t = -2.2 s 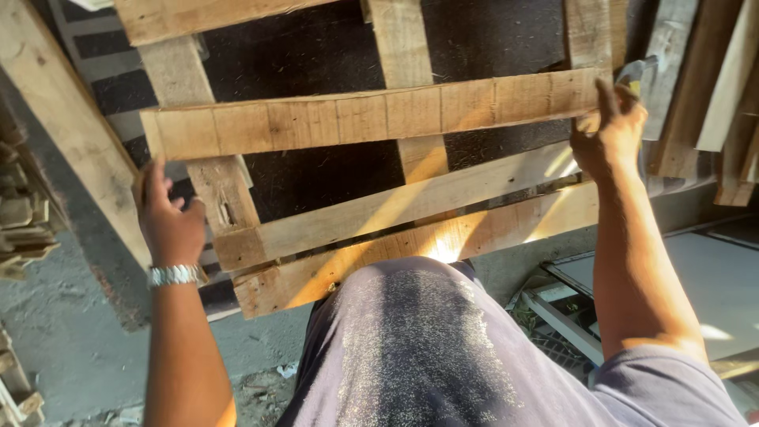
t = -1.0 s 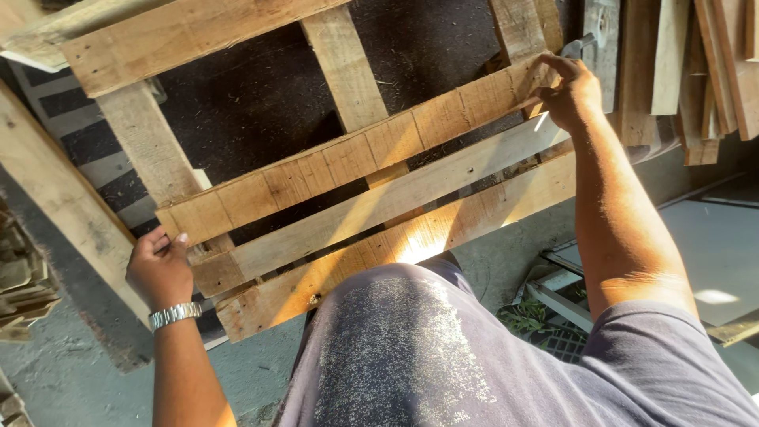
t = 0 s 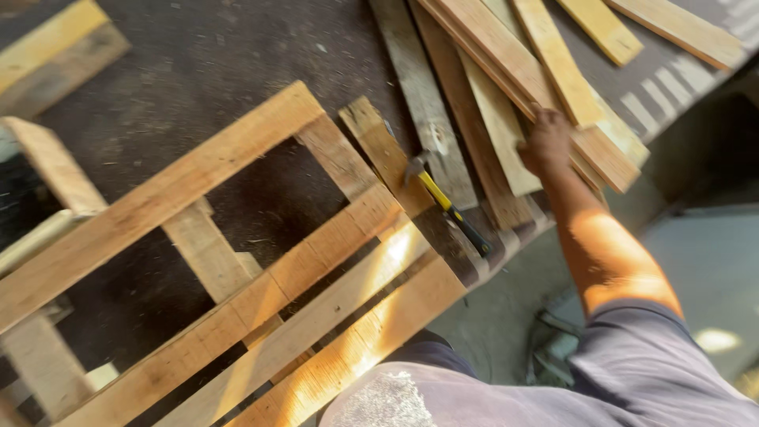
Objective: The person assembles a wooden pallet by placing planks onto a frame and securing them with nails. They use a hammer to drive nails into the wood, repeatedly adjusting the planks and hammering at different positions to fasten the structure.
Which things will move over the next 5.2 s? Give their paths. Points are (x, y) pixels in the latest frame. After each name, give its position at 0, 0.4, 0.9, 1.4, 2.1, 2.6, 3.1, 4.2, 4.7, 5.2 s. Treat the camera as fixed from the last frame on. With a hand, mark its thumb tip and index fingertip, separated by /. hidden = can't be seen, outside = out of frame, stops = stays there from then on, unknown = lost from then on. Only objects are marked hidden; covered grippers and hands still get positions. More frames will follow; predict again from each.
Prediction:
reddish-brown plank: (510, 65) (478, 26) (462, 69) (369, 63) (199, 240) (215, 232) (227, 234) (209, 260) (235, 250) (225, 245)
pinkish-tan plank with nail holes: hidden hidden (475, 47) (475, 47) (475, 47) (475, 47) (475, 47) (475, 47) (514, 65) (522, 59)
left hand: (167, 409)/(143, 400) (238, 419)/(208, 411) (249, 400)/(220, 396) (202, 421)/(174, 421) (20, 371)/outside (17, 376)/(3, 383) (27, 377)/(23, 380) (46, 380)/(32, 382) (143, 327)/(113, 320) (248, 264)/(202, 233)
right hand: (516, 141)/(534, 98) (525, 110)/(536, 84) (490, 108)/(516, 81) (432, 149)/(424, 102) (261, 222)/(209, 182) (313, 142)/(312, 103) (335, 129)/(339, 106) (362, 155)/(366, 149) (487, 112)/(504, 84) (558, 72)/(600, 59)

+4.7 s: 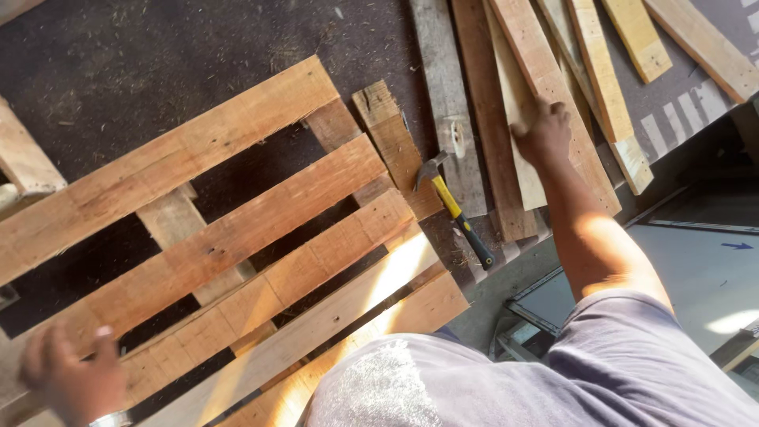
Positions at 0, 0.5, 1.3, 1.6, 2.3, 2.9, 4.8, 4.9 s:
reddish-brown plank: (219, 246) (206, 250) (201, 251) (201, 251) (223, 246) (196, 281) (161, 294) (161, 294)
pinkish-tan plank with nail holes: (546, 83) (550, 74) (556, 74) (544, 100) (239, 161) (174, 227) (179, 218) (193, 206)
left hand: (112, 331)/(74, 322) (238, 270)/(187, 232) (236, 271)/(192, 229) (236, 270)/(195, 228) (236, 265)/(196, 230) (218, 292)/(183, 267) outside outside
right hand: (509, 129)/(531, 101) (586, 97)/(629, 89) (556, 107)/(568, 82) (574, 100)/(535, 107) (312, 184)/(271, 155) (232, 227)/(196, 212) (289, 138)/(300, 140) (321, 140)/(331, 144)

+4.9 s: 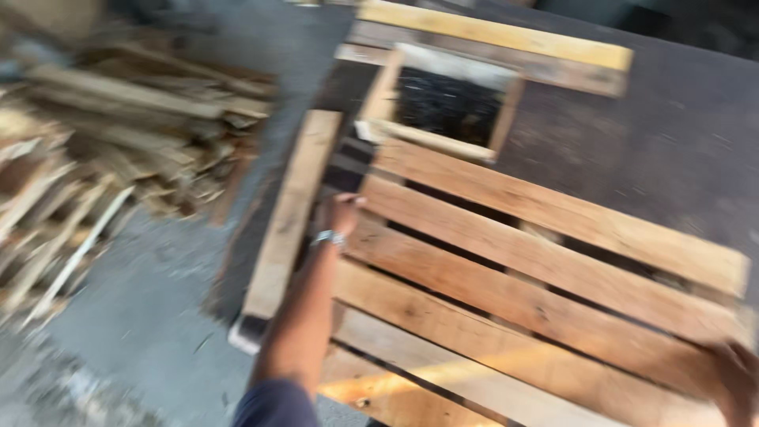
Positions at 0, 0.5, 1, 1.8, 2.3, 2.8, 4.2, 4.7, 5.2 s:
reddish-brown plank: (528, 305) (528, 305) (506, 305) (533, 323) (517, 307) (516, 311) (521, 319) stops
pinkish-tan plank with nail holes: (546, 261) (528, 256) (528, 272) stops
left hand: (365, 196)/(362, 196) (359, 204)/(352, 202) (352, 208)/(345, 209) (323, 251)/(329, 233) (340, 232)/(334, 220) (333, 242)/(329, 237) (303, 285)/(314, 270) (318, 273)/(318, 267) (317, 281)/(316, 271)
right hand: (696, 324)/(693, 331) (727, 350)/(733, 350) (733, 364)/(731, 366) (742, 426)/(749, 407) (715, 400)/(720, 393) (717, 407)/(724, 404) outside outside outside

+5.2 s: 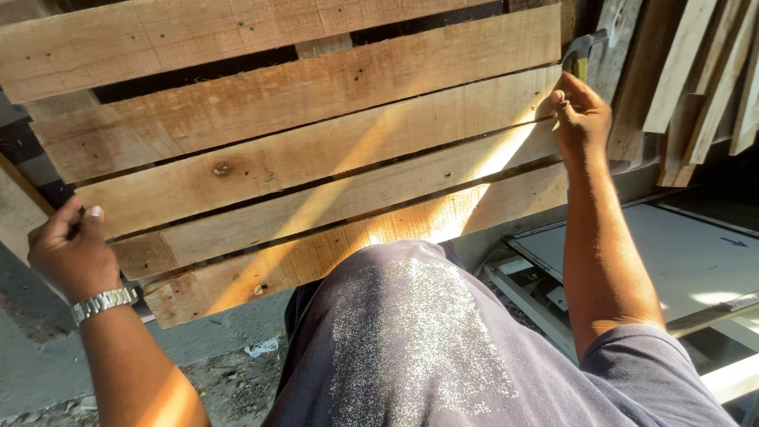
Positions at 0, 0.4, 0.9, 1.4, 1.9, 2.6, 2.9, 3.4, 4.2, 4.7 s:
pinkish-tan plank with nail holes: (291, 20) (291, 20) (291, 20) (291, 20) (291, 20) (291, 20) (291, 20) (291, 20) outside outside
left hand: (97, 215)/(81, 207) (107, 224)/(90, 215) (123, 256)/(113, 253) (129, 266)/(110, 253) (138, 254)/(115, 243) (118, 221)/(107, 216) (117, 224)/(108, 219) (100, 215)/(89, 210) (33, 92)/(9, 73) (24, 82)/(8, 75)
right hand: (555, 94)/(561, 77) (555, 102)/(561, 87) (552, 129)/(561, 129) (553, 129)/(558, 123) (557, 128)/(559, 120) (540, 98)/(537, 98) (542, 103)/(551, 92) (552, 94)/(566, 74) outside outside

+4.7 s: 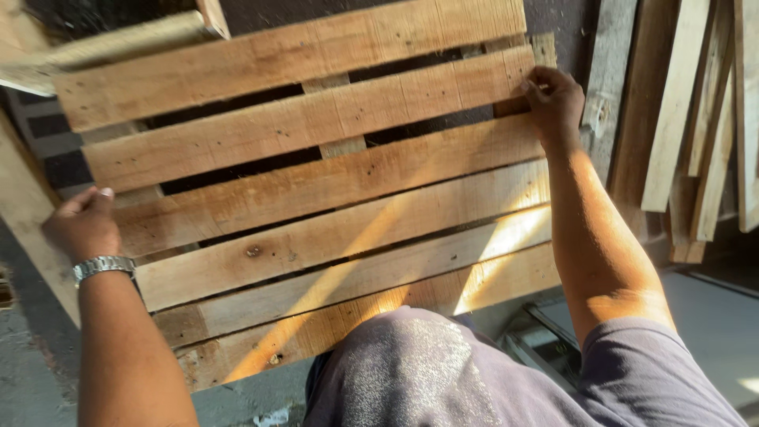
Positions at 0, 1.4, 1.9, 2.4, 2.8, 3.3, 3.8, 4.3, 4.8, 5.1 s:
left hand: (107, 187)/(96, 182) (101, 175)/(96, 179) (100, 174)/(96, 177) (102, 177)/(97, 180) (97, 175)/(94, 181) (98, 174)/(95, 179) (99, 177)/(95, 179) (91, 167)/(91, 176) (97, 176)/(98, 185) (100, 178)/(99, 185)
right hand: (524, 84)/(531, 71) (517, 70)/(530, 56) (518, 69)/(530, 57) (519, 65)/(535, 54) (523, 62)/(529, 60) (523, 62)/(528, 60) (522, 64)/(528, 64) (525, 58)/(529, 56) (523, 63)/(529, 62) (523, 65)/(528, 65)

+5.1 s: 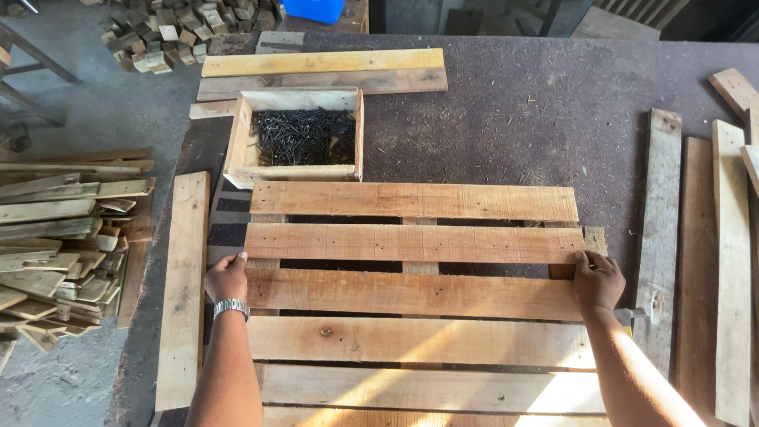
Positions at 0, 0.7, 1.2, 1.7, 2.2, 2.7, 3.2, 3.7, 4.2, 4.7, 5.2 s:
left hand: (246, 249)/(241, 254) (242, 293)/(234, 287) (241, 293)/(234, 289) (241, 294)/(234, 289) (245, 290)/(237, 286) (244, 288)/(236, 283) (245, 285)/(237, 281) (245, 283)/(237, 283) (246, 283)/(237, 282) (222, 324)/(222, 318) (229, 346)/(226, 341)
right hand: (579, 249)/(584, 250) (582, 314)/(597, 299) (584, 304)/(593, 298) (585, 302)/(594, 295) (589, 307)/(592, 307) (585, 303)/(591, 300) (580, 293)/(591, 291) (580, 293)/(592, 293) (581, 294)/(593, 294) (613, 336)/(618, 327) (593, 359)/(605, 351)

